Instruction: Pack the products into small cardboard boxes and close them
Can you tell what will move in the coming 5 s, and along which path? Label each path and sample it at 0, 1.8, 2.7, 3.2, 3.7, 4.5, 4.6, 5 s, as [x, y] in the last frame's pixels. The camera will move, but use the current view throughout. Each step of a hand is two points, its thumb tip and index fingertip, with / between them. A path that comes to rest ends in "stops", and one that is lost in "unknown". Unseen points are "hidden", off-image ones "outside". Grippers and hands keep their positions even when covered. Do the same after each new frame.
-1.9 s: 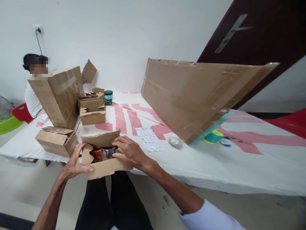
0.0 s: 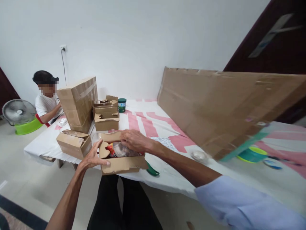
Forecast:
small cardboard box with torn flaps: [120, 155] [122, 156] [122, 156] [122, 156] [122, 156] [122, 156] [122, 156] [125, 150]
red snack packet: [119, 149] [111, 126] [112, 130] [112, 130] [111, 116] [140, 104] [152, 97] [140, 122]
left hand: [110, 164]/[103, 138] [100, 123]/[101, 128] unknown
right hand: [122, 141]/[123, 144] [119, 122]/[120, 124] [119, 125]/[121, 127] [119, 126]/[122, 129] [123, 111]/[124, 113] [158, 108]/[148, 108] [167, 103]/[159, 103] [146, 122]/[147, 123]

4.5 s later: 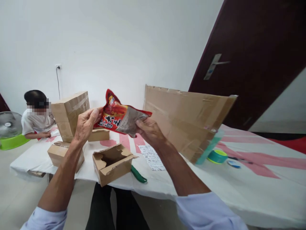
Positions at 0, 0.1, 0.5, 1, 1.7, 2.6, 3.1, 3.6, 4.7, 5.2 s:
small cardboard box with torn flaps: [113, 165] [113, 165] [115, 160] [116, 159] [116, 159] [112, 159] [112, 160] [103, 144] [99, 133] [99, 129]
red snack packet: [122, 118] [132, 112] [127, 132] [116, 137] [109, 139] [103, 138] [98, 138] [98, 138] hidden hidden
green utility knife: [138, 175] [138, 175] [138, 175] [138, 175] [138, 175] [138, 175] [138, 175] [138, 175] [136, 166] [137, 166]
left hand: [100, 111]/[100, 115] [102, 127]/[101, 123] [107, 177]/[103, 154] [107, 176]/[102, 156] [107, 173]/[102, 154] [101, 171]/[96, 152] [100, 167]/[96, 150] [94, 148]/[94, 142] [104, 139]/[101, 144] [103, 134]/[101, 139]
right hand: [136, 121]/[130, 120] [143, 117]/[139, 117] [132, 133]/[133, 133] [121, 137]/[123, 139] [112, 138]/[114, 139] unknown

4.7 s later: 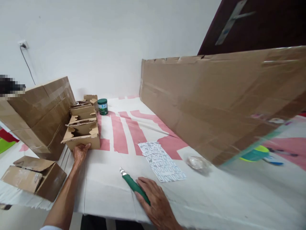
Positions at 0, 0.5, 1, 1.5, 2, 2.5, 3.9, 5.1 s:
small cardboard box with torn flaps: [83, 135] [84, 129] [81, 132] stops
small taped cardboard box: [33, 178] [33, 178] [33, 178] [33, 178] [47, 185] [81, 200] [88, 203] [89, 204]
green utility knife: [134, 186] [135, 185] [132, 189] [131, 196] [130, 195] [131, 195] hidden [138, 223]
left hand: [89, 143]/[87, 151] [90, 135]/[87, 141] [111, 151]/[108, 145] [28, 165]/[26, 157] [26, 180]/[24, 173] [53, 211]/[58, 188] [59, 220]/[69, 187] [57, 210]/[68, 186]
right hand: [138, 191]/[134, 182] [138, 192]/[136, 183] [135, 191]/[133, 184] [133, 192]/[133, 186] [133, 191]/[134, 185] [135, 189]/[135, 184] [89, 180]/[88, 182] [92, 179]/[92, 186]

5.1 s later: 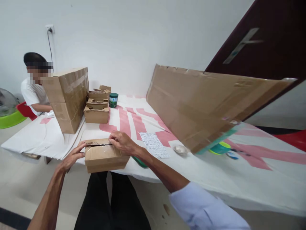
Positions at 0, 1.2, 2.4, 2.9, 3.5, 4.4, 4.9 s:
small taped cardboard box: [105, 156] [108, 159] [110, 156] [113, 158] [109, 153] [111, 157] [111, 157]
green utility knife: [140, 162] [124, 143] [153, 128] [149, 161] stops
left hand: [85, 154]/[90, 145] [92, 165]/[93, 154] [90, 157]/[93, 148] [97, 163]/[95, 143] [94, 153]/[94, 141] [95, 153]/[96, 144] [95, 153]/[96, 143]
right hand: [111, 140]/[111, 144] [126, 142]/[127, 144] [152, 129]/[149, 130] [136, 142]/[132, 140] [114, 135]/[111, 132] [110, 138]/[110, 141] [110, 133]/[113, 136]

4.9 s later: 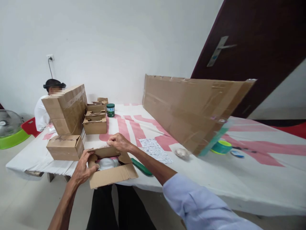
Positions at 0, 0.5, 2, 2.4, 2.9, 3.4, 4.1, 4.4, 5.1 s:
small taped cardboard box: [111, 167] [112, 168] [114, 171] [114, 170] [115, 169] [107, 161] [112, 169] stops
strip of clear tape: hidden [108, 143] hidden hidden hidden hidden [107, 141] [108, 138] [115, 129]
left hand: [96, 165]/[96, 154] [95, 165]/[99, 154] [95, 171]/[102, 162] [95, 171]/[102, 160] [94, 164]/[101, 156] [95, 157]/[100, 150] [97, 163]/[107, 156] [97, 164]/[107, 156] [97, 164]/[108, 154]
right hand: [108, 143]/[111, 146] [108, 144]/[111, 147] [102, 149]/[111, 150] [103, 151]/[108, 154] [105, 143]/[111, 146] [104, 133]/[109, 137] [104, 138]/[109, 143] [106, 135]/[110, 140] [113, 121]/[113, 120]

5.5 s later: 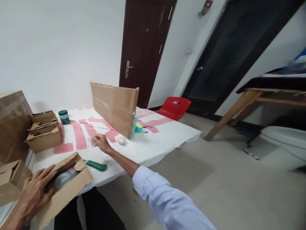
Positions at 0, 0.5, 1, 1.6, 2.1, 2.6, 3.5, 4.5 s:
strip of clear tape: [91, 141] [121, 133] [121, 140] hidden hidden hidden hidden hidden
left hand: [50, 184]/[58, 170] [51, 185]/[58, 171] [50, 184]/[58, 171] [50, 185]/[59, 169] [49, 184]/[57, 171] [49, 188]/[52, 173] [56, 194]/[52, 184] [45, 204]/[39, 193]
right hand: [90, 135]/[92, 140] [121, 132]/[122, 136] [121, 139]/[122, 142] [120, 143]/[119, 140] [117, 143]/[116, 143] [120, 144]/[119, 139] [72, 196]/[75, 192] [79, 178]/[82, 177]

